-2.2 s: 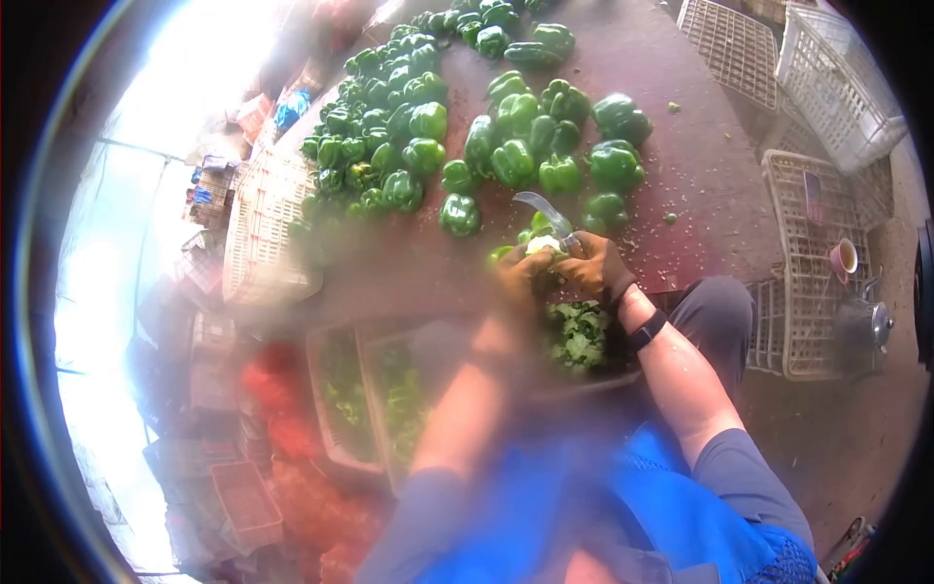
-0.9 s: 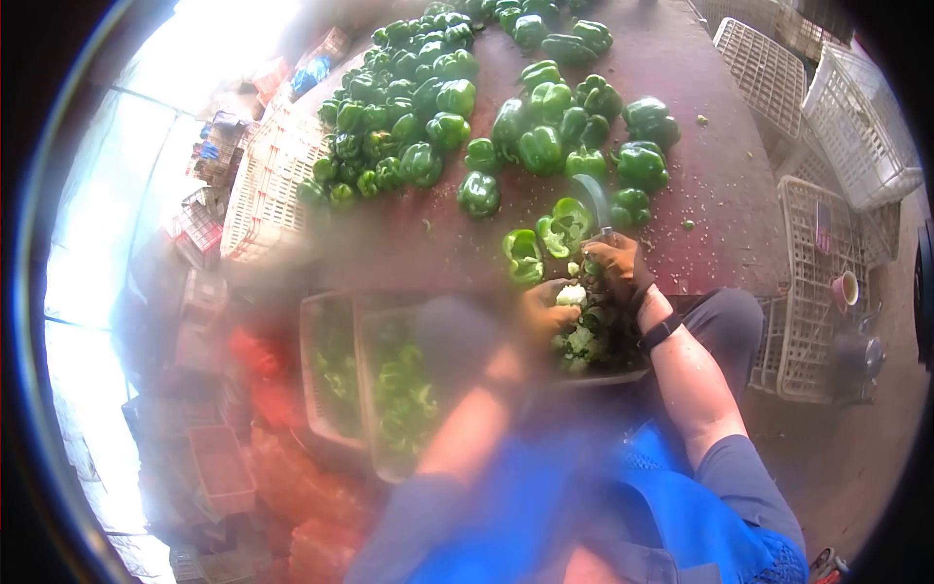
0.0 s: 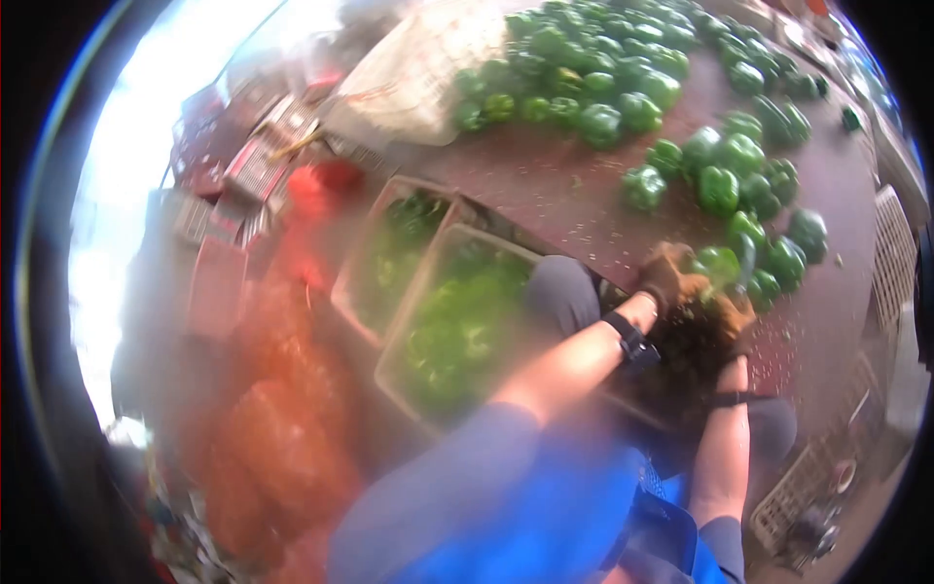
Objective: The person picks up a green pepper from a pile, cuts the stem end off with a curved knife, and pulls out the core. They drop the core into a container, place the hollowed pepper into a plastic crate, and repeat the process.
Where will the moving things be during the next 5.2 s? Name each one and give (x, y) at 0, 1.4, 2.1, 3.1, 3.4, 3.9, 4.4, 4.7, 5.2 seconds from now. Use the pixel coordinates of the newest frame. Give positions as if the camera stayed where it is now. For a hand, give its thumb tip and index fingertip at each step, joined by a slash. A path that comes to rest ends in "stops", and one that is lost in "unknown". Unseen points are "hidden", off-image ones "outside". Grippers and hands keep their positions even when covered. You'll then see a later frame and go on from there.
curved knife: (746, 266) (745, 221) (815, 298) (746, 271) (739, 277) (723, 291) (715, 304) (735, 290) (742, 280)
green bell pepper: (718, 190) (718, 190) (722, 191) (718, 287) (715, 272) (708, 272) (698, 256) (698, 279) (705, 290)
left hand: (705, 285)/(690, 258) (390, 295)/(396, 292) (713, 212)/(733, 171) (729, 264)/(733, 280) (715, 291)/(706, 251) (710, 286)/(696, 258) (712, 262)/(688, 227) (709, 281)/(695, 256) (713, 305)/(705, 274)
right hand: (719, 293)/(722, 288) (722, 253)/(721, 234) (796, 321)/(791, 307) (734, 301)/(735, 283) (728, 303)/(726, 287) (711, 316)/(711, 314) (706, 340)/(707, 336) (714, 314)/(720, 300) (706, 319)/(717, 281)

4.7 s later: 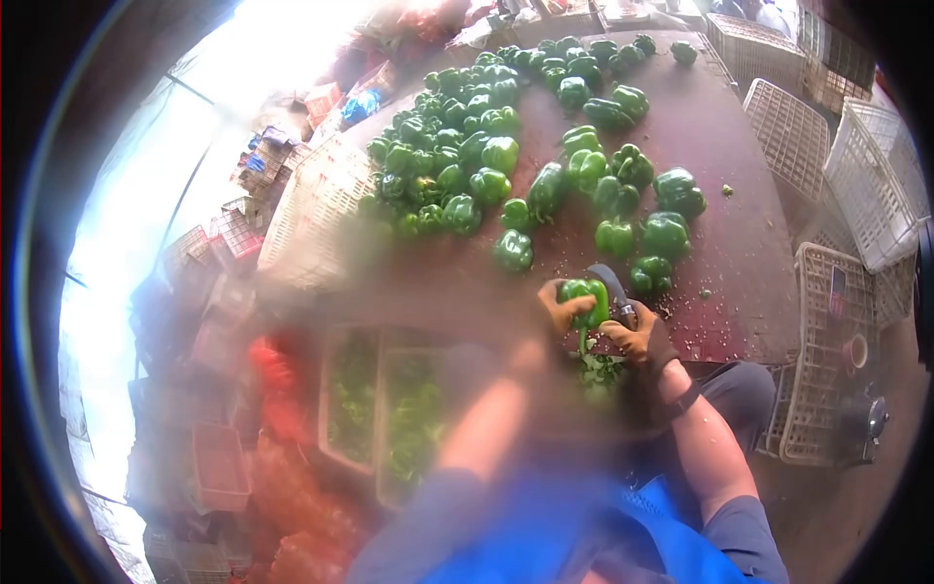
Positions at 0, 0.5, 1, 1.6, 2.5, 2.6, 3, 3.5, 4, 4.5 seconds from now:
curved knife: (617, 292) (620, 280) (602, 284) (602, 280) (611, 270) (609, 271) (609, 268) (611, 263) (621, 263) (611, 270)
left hand: (590, 299)/(574, 285) (594, 320)/(581, 297) (592, 325)/(575, 300) (597, 317)/(588, 296) (572, 306)/(579, 285) (573, 316)/(580, 296) (575, 332)/(583, 302) (589, 313)/(583, 306) (584, 340)/(593, 332) (591, 346)/(583, 329)
right hand: (605, 325)/(612, 308) (599, 334)/(601, 293) (592, 334)/(598, 298) (595, 324)/(604, 289) (601, 308)/(607, 287) (601, 308)/(609, 288) (598, 302)/(603, 294) (598, 297)/(601, 294) (603, 297)/(608, 295) (598, 306)/(604, 301)

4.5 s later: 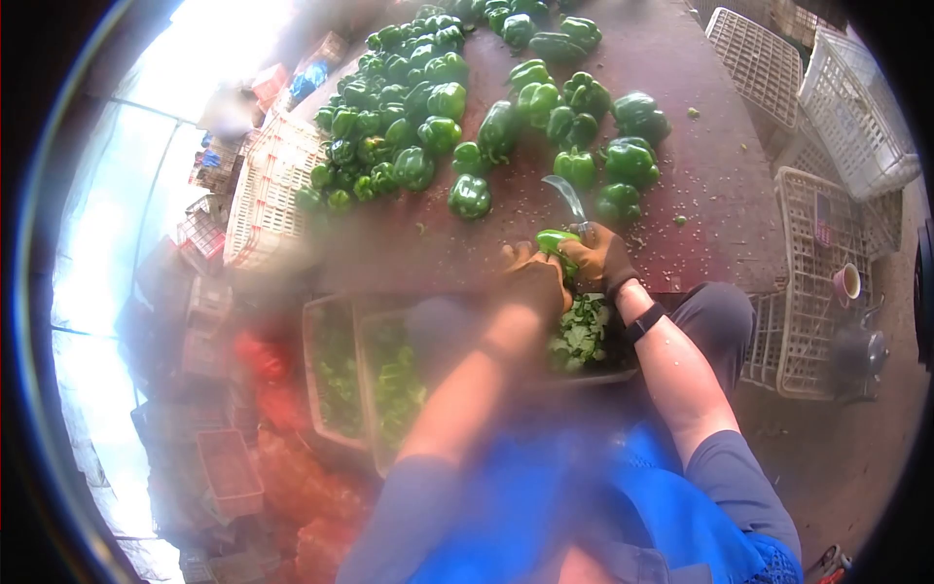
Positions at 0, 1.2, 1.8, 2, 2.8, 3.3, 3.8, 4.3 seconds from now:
curved knife: (574, 203) hidden hidden hidden hidden (574, 205) (574, 215) (599, 198)
green bell pepper: (556, 245) (560, 251) (561, 263) (564, 256) (535, 277) (317, 347) hidden hidden
left hand: (562, 286)/(551, 268) (552, 298)/(558, 278) (562, 264)/(557, 249) (575, 299)/(581, 284) (515, 248)/(545, 242) (291, 363)/(299, 342) (339, 362)/(347, 361) (464, 179)/(453, 170)
right hand: (563, 242)/(569, 236) (563, 247)/(572, 245) (561, 249)/(573, 242) (562, 246)/(571, 239) (572, 260)/(565, 244) (577, 248)/(571, 235) (574, 259)/(573, 248) (591, 243)/(588, 231)

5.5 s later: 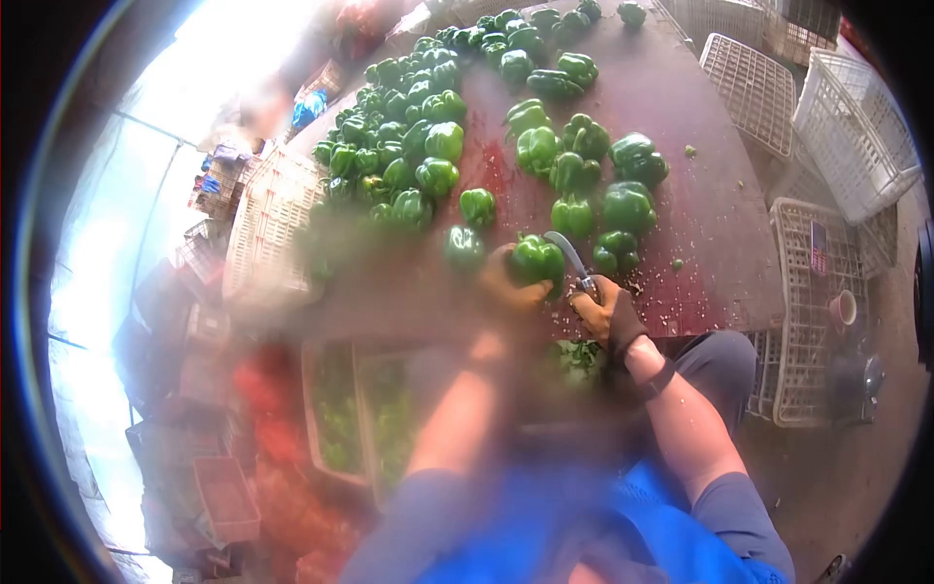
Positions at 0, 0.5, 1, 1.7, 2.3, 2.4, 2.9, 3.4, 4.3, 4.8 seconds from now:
curved knife: (575, 260) (575, 264) (566, 300) (579, 268) (588, 254) (590, 253) (601, 243) (599, 247) (587, 247) (576, 258)
green bell pepper: (536, 263) (545, 266) (535, 267) (552, 293) (558, 295) (560, 293) (568, 279) (563, 275) (555, 285) (511, 290)
left hand: (544, 282)/(516, 249) (553, 288)/(528, 257) (535, 272)/(509, 261) (554, 293)/(559, 282) (538, 290)/(551, 284) (537, 289)/(551, 283) (544, 266)/(552, 255) (587, 323)/(569, 292) (527, 302)/(507, 277) (499, 303)/(505, 278)
right hand: (577, 295)/(579, 295) (576, 296)/(580, 291) (570, 331)/(576, 333) (564, 321)/(568, 298) (575, 302)/(574, 297) (575, 301)/(575, 296) (586, 282)/(583, 280) (578, 292)/(581, 282) (573, 287)/(573, 280) (573, 297)/(559, 281)

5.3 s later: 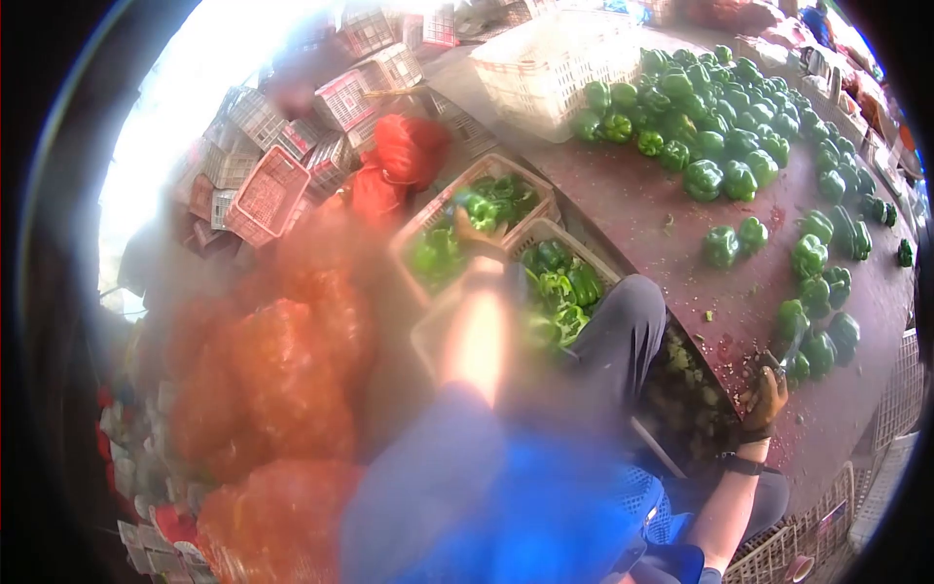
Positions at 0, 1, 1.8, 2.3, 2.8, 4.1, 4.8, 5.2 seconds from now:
curved knife: (790, 352) (797, 355) (770, 355) (759, 365) (795, 357) (787, 358) (812, 366) (790, 345)
green bell pepper: (752, 234) (755, 235) (769, 343) (770, 334) (765, 365) (755, 372) (755, 353) (746, 353)
left hand: (459, 208)/(465, 206) (764, 248)/(754, 209) (773, 362)/(774, 323) (782, 335)/(773, 312) (772, 372)/(776, 360) (764, 377)/(771, 360) (759, 335)/(774, 343) (739, 328)/(750, 333)
right hand: (768, 371)/(765, 357) (780, 377)/(774, 368) (755, 371)/(752, 367) (747, 387)/(743, 386) (765, 377)/(767, 369) (756, 383)/(769, 366) (769, 379)/(784, 362) (753, 368)/(763, 353)

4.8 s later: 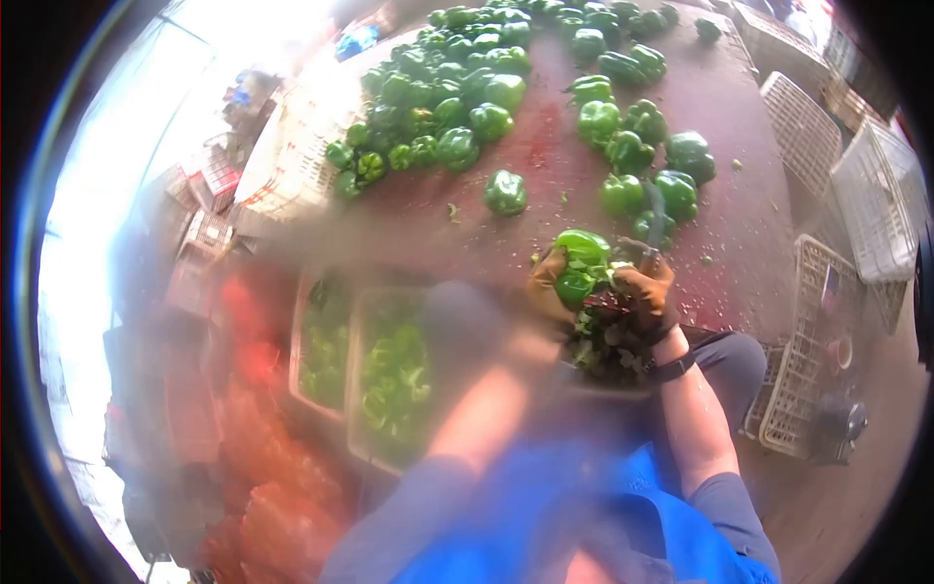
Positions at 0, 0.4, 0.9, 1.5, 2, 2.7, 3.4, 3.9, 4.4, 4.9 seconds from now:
curved knife: (658, 219) (619, 223) (593, 257) (580, 296) (623, 242) (610, 265) (635, 236) (669, 237) (664, 228) (653, 242)
green bell pepper: (582, 264) (575, 271) (322, 299) hidden hidden hidden hidden hidden hidden hidden
green bell pepper: (505, 193) (505, 193) (505, 193) (505, 193) (510, 199) (594, 245) (614, 269) stops
left hand: (562, 252)/(589, 241) (547, 258)/(565, 250) (302, 310)/(307, 293) (372, 247)/(376, 244) (513, 193)/(504, 191) (600, 256)/(577, 236) (601, 278)/(599, 262) (616, 297)/(607, 284) (587, 281)/(611, 261) (616, 302)/(609, 261)
right hand: (620, 270)/(625, 242) (598, 273)/(600, 251) (586, 302)/(583, 278) (598, 328)/(598, 320) (619, 280)/(618, 275) (610, 289)/(615, 279) (609, 291)/(618, 259) (629, 276)/(631, 253) (634, 288)/(632, 270) (628, 272)/(627, 262)

